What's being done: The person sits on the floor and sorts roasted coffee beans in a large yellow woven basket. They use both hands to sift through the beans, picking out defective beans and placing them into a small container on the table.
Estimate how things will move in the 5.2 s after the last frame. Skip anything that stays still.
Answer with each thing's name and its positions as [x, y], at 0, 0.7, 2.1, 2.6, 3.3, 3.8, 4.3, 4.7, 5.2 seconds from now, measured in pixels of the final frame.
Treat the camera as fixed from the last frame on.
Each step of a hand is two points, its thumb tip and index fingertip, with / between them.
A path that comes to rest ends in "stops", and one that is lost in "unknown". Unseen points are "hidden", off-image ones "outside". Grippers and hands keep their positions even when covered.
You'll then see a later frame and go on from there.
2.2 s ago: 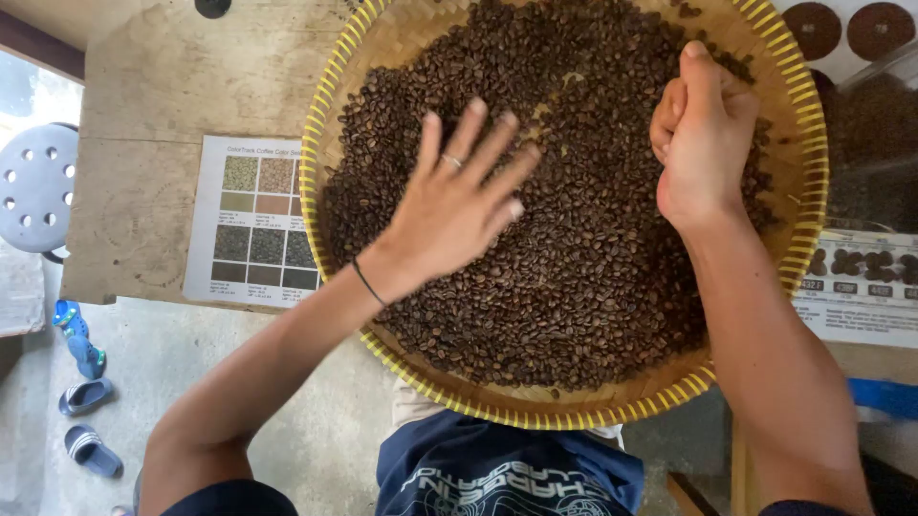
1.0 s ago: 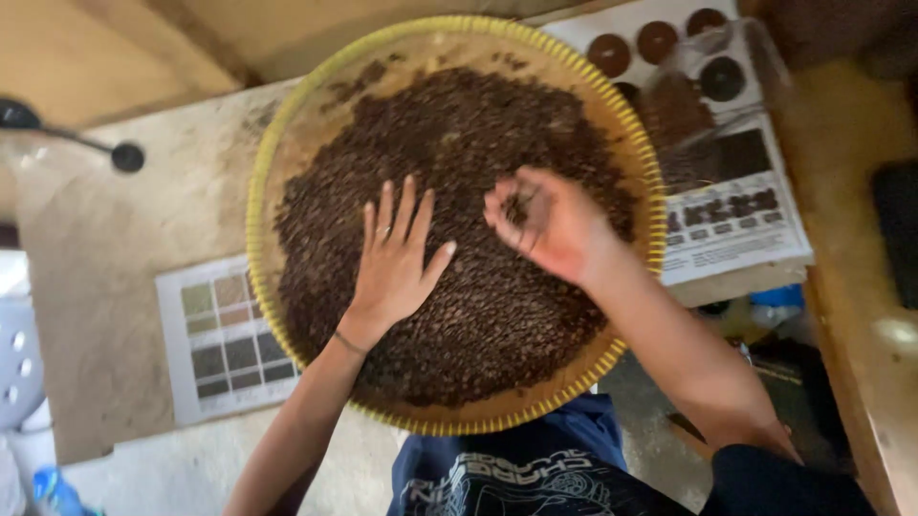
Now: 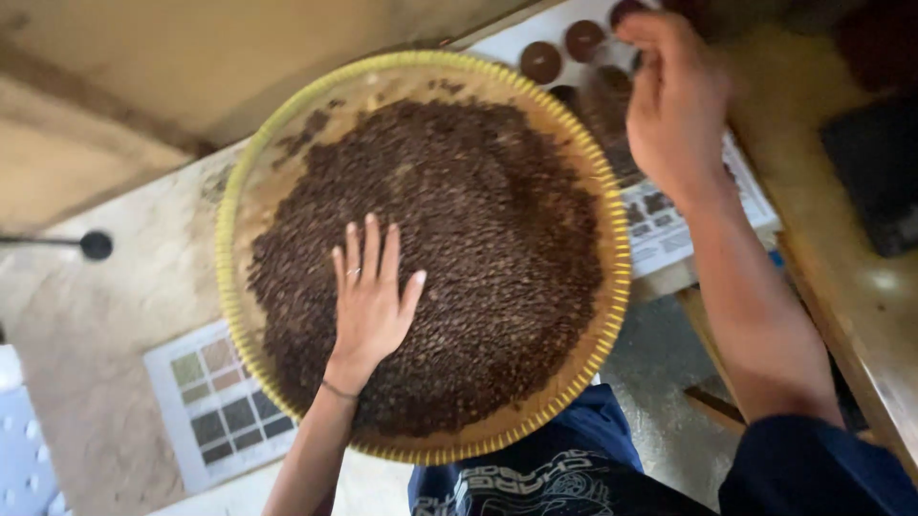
pile of roasted coffee beans: [438, 265] [414, 261] [412, 277] [405, 274] [412, 271] [411, 276] [411, 278] [413, 277] [407, 283]
left hand: [421, 274]/[395, 226] [372, 293]/[353, 247] [333, 283]/[304, 258] [330, 272]/[315, 251] [343, 257]/[346, 234] [351, 260]/[357, 243] [299, 249]/[272, 226] [318, 248]/[299, 224] [318, 251]/[290, 223]
right hand: [656, 70]/[628, 29] [380, 312]/[366, 249] [380, 289]/[364, 276] [444, 303]/[426, 274] [450, 269]/[436, 253] [418, 258]/[407, 248] [336, 170]/[318, 144] [357, 250]/[347, 244] [403, 247]/[391, 240]

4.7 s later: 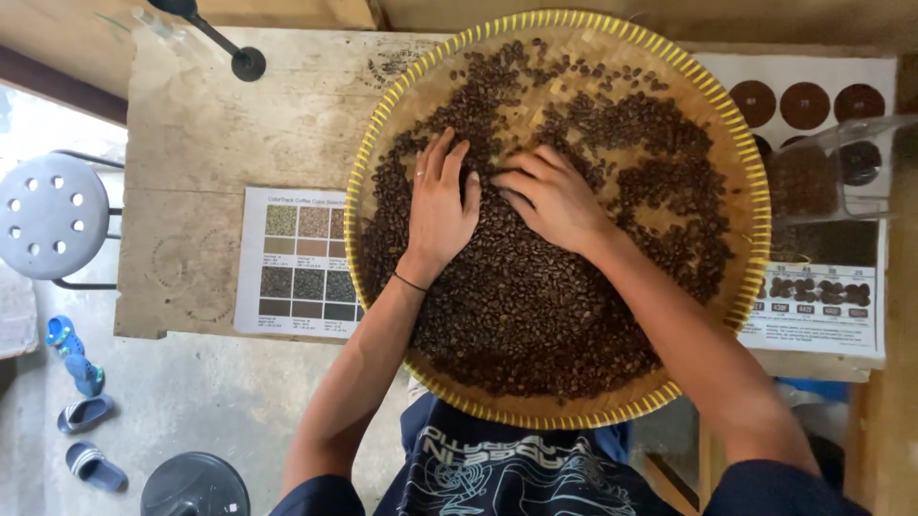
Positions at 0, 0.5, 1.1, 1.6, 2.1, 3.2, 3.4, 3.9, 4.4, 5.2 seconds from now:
left hand: [472, 173]/[467, 143] [474, 177]/[471, 139] [510, 241]/[524, 220] [520, 241]/[518, 240] [490, 221]/[488, 221] [501, 227]/[509, 218] [503, 223]/[511, 214] [504, 221]/[510, 216] [503, 219]/[506, 214] [526, 214]/[534, 222]
right hand: [506, 194]/[499, 183] [569, 215]/[560, 202] [574, 272]/[564, 257] [606, 235]/[592, 237] [531, 223]/[524, 214] [545, 220]/[537, 210] [547, 222]/[540, 211] [539, 225]/[536, 218] [556, 217]/[554, 201] [546, 222]/[544, 217]

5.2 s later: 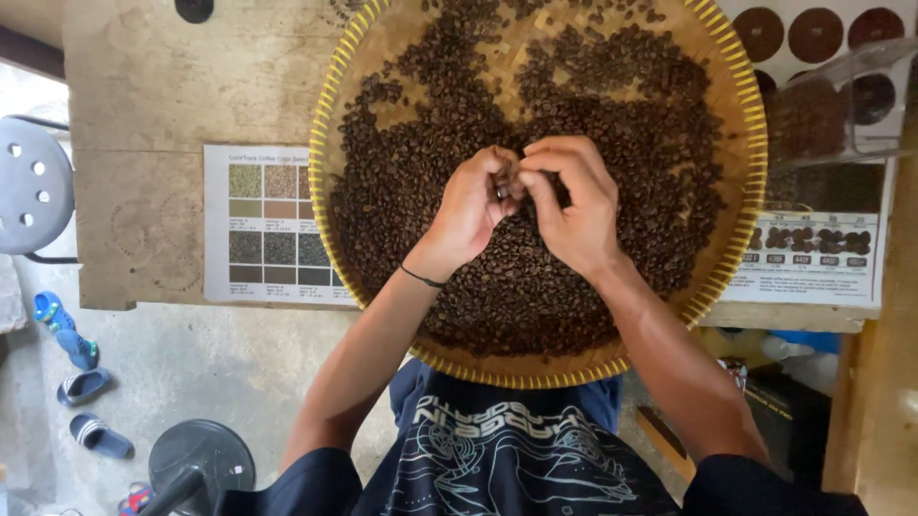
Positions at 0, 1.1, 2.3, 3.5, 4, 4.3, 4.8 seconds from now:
small handful of picked coffee beans: [501, 188] [515, 128] [534, 144] hidden hidden [477, 128] [507, 146]
left hand: [507, 162]/[516, 171] [503, 71]/[549, 82] [500, 88]/[561, 103] [420, 76]/[437, 48] [447, 87]/[471, 76] [472, 92]/[504, 95] [502, 102]/[537, 118]
right hand: [526, 167]/[524, 161] [580, 127]/[573, 109] [561, 107]/[550, 98] [521, 163]/[507, 159] [504, 175]/[500, 168] [537, 137]/[535, 129] [533, 132]/[528, 118]

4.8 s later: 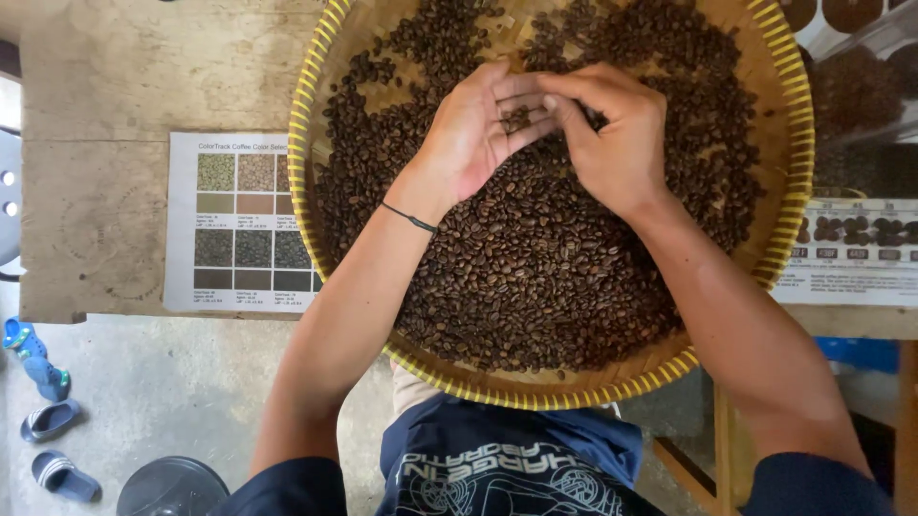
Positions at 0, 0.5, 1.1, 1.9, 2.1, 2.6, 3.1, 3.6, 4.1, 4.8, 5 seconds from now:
left hand: [508, 63]/[548, 84] [434, 27]/[425, 79] [440, 34]/[442, 81] [474, 155]/[470, 140] [509, 78]/[492, 109] [458, 38]/[461, 92] [443, 45]/[432, 83] [475, 95]/[472, 112] [489, 168]/[493, 164] [489, 216]/[501, 215] [497, 223]/[501, 221]
right hand: [547, 96]/[540, 75] [488, 174]/[481, 156] [483, 175]/[474, 162] [553, 114]/[553, 102] [555, 101]/[564, 93] [549, 208]/[525, 214] [560, 104]/[541, 70] [600, 86]/[588, 80] [558, 117]/[549, 104] [517, 167]/[522, 157] [525, 150]/[535, 145]

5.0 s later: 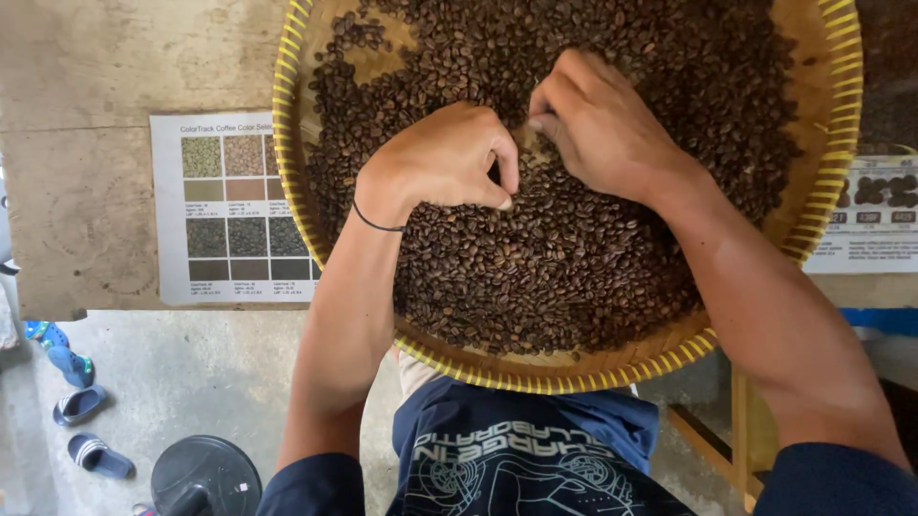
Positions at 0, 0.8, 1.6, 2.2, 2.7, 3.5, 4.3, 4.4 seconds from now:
left hand: [504, 205]/[508, 201] [529, 91]/[533, 98] [488, 31]/[449, 86] [527, 48]/[515, 141] [441, 13]/[458, 19] [511, 37]/[485, 104] [476, 51]/[505, 71] [515, 34]/[506, 109]
right hand: [533, 121]/[544, 115] [545, 83]/[563, 92] [528, 158]/[524, 151] [515, 116]/[515, 112] [449, 225]/[445, 214] [501, 134]/[494, 126] [481, 138]/[480, 135] [494, 117]/[497, 108]

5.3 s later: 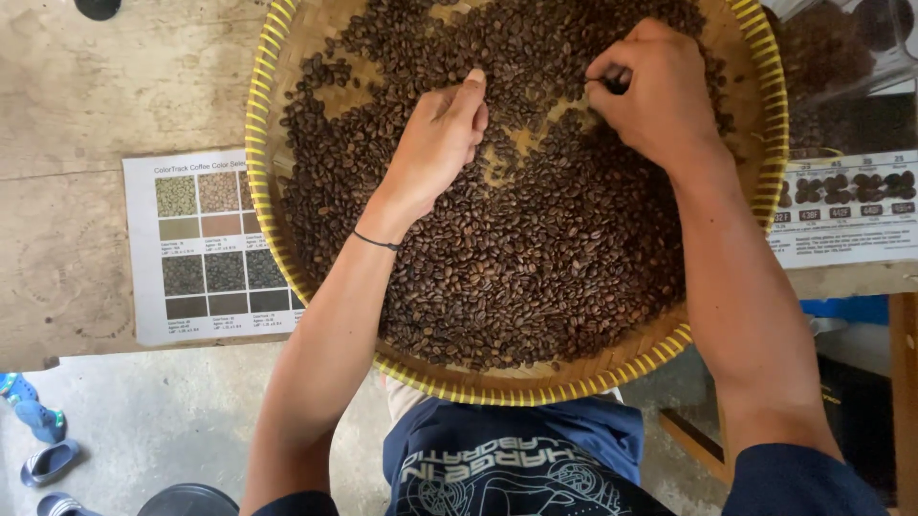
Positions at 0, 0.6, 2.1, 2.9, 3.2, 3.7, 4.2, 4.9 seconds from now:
left hand: [485, 76]/[476, 134] [501, 94]/[510, 129] [464, 69]/[461, 130] [453, 61]/[447, 131] [470, 74]/[474, 134] [472, 75]/[465, 142] [446, 64]/[433, 132] [466, 75]/[470, 139]
right hand: [585, 80]/[591, 71] [585, 76]/[587, 88] [508, 179]/[504, 173] [511, 205]/[505, 203] [510, 179]/[504, 181] [479, 172]/[479, 153] [466, 214]/[459, 208] [477, 156]/[481, 159]

